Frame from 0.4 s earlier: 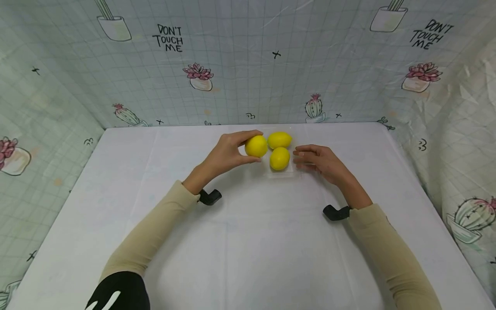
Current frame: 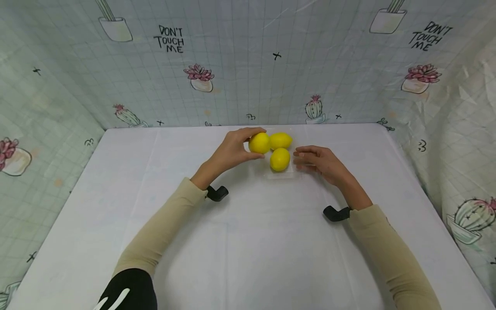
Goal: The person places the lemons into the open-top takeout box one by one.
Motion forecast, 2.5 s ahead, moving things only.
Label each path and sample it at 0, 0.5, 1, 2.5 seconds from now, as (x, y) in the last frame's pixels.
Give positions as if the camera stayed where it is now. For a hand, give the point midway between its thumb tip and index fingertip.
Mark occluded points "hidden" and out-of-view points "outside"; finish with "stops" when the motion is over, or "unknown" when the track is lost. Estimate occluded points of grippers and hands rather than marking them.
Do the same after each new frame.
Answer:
yellow lemon: (260, 143) (264, 139) (270, 138) (271, 151)

